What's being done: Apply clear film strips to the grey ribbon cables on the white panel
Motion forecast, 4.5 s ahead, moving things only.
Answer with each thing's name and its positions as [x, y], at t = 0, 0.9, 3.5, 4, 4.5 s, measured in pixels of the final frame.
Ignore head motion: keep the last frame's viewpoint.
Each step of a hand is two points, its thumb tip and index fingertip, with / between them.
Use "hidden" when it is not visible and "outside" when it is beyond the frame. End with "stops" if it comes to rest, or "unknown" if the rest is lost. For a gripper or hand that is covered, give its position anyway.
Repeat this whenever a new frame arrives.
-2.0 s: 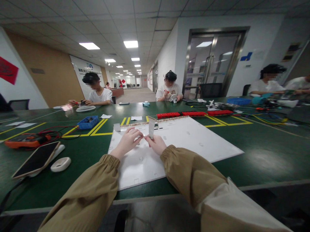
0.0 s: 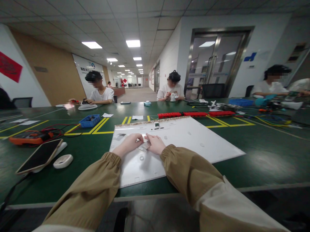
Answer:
grey flat ribbon cable: [145, 140] [145, 141] hidden hidden [141, 129]

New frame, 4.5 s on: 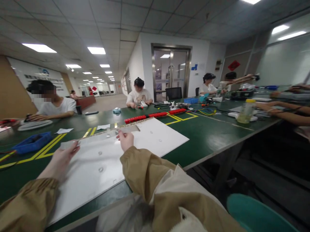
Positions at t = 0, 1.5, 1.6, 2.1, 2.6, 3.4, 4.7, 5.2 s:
grey flat ribbon cable: [99, 138] [118, 134] [119, 134] [117, 134] [116, 134] [115, 134] stops
left hand: [76, 145]/[76, 142] [94, 133]/[98, 136] [96, 133]/[99, 136] [98, 133]/[99, 134] [97, 133]/[100, 137] [95, 133]/[95, 142] [96, 135]/[95, 137] [95, 135]/[93, 138]
right hand: [116, 129]/[117, 129] [129, 127]/[128, 138] [129, 128]/[128, 138] [126, 128]/[127, 139] [126, 128]/[127, 139] [125, 128]/[128, 126] [123, 130]/[123, 128] [121, 131]/[121, 131]

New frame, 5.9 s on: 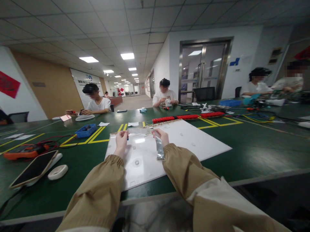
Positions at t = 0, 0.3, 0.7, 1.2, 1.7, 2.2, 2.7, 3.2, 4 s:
left hand: [127, 132]/[126, 133] [127, 132]/[127, 132] [127, 130]/[125, 132] [125, 131]/[124, 132] [145, 138]/[145, 134] [148, 140]/[150, 133] [147, 138]/[149, 137] [147, 138]/[147, 137] [146, 137]/[145, 138]
right hand: [152, 132]/[151, 133] [152, 131]/[152, 134] [153, 130]/[153, 136] [155, 130]/[154, 137] [151, 133]/[151, 141] [149, 134]/[148, 142] [148, 135]/[148, 143] [147, 135]/[146, 136] [146, 136]/[143, 137]

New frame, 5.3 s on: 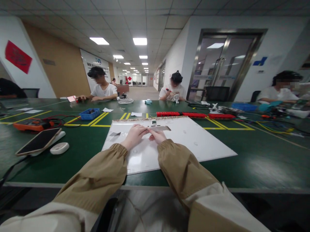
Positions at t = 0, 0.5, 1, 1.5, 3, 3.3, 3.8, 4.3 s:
left hand: [149, 131]/[148, 133] [148, 130]/[149, 131] [149, 130]/[149, 130] [149, 129]/[149, 130] [148, 133]/[149, 123] [147, 132]/[149, 121] [148, 132]/[148, 127] [146, 129]/[148, 125]
right hand: [148, 128]/[147, 131] [147, 129]/[147, 131] [148, 129]/[148, 131] [149, 129]/[148, 131] [156, 125]/[154, 129] stops

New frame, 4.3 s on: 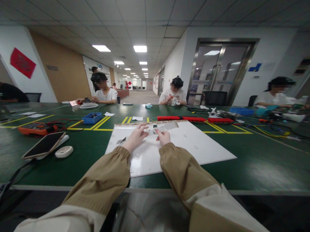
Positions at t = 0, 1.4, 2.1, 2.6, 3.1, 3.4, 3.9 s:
grey flat ribbon cable: [151, 131] [153, 132] [150, 128] [149, 128] [149, 130] [148, 128] [142, 133]
left hand: [148, 133]/[150, 129] [150, 137]/[150, 132] [133, 127]/[135, 117] [126, 125]/[124, 121] [132, 126]/[131, 130] [132, 130]/[130, 132] [122, 134]/[124, 132]
right hand: [156, 130]/[155, 135] [157, 129]/[156, 133] [158, 127]/[157, 129] [159, 128]/[158, 129] [162, 128]/[161, 129] [161, 129]/[159, 128] [153, 133]/[151, 132]

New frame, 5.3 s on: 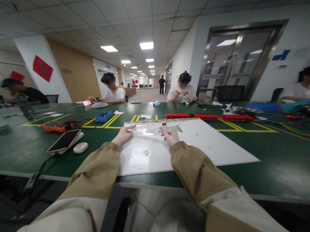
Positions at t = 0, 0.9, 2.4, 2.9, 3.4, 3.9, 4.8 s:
grey flat ribbon cable: [152, 130] [150, 131] [150, 130] [149, 130] [149, 134] stops
left hand: [134, 133]/[136, 126] [131, 126]/[132, 127] [135, 130]/[134, 128] [133, 131]/[135, 130] [134, 133]/[136, 134] [136, 135]/[137, 135] [135, 134]/[138, 135]
right hand: [163, 130]/[160, 130] [157, 135]/[156, 133] [160, 131]/[161, 137] [159, 132]/[160, 138] [160, 136]/[156, 133] [165, 138]/[158, 137] [155, 142]/[153, 135]

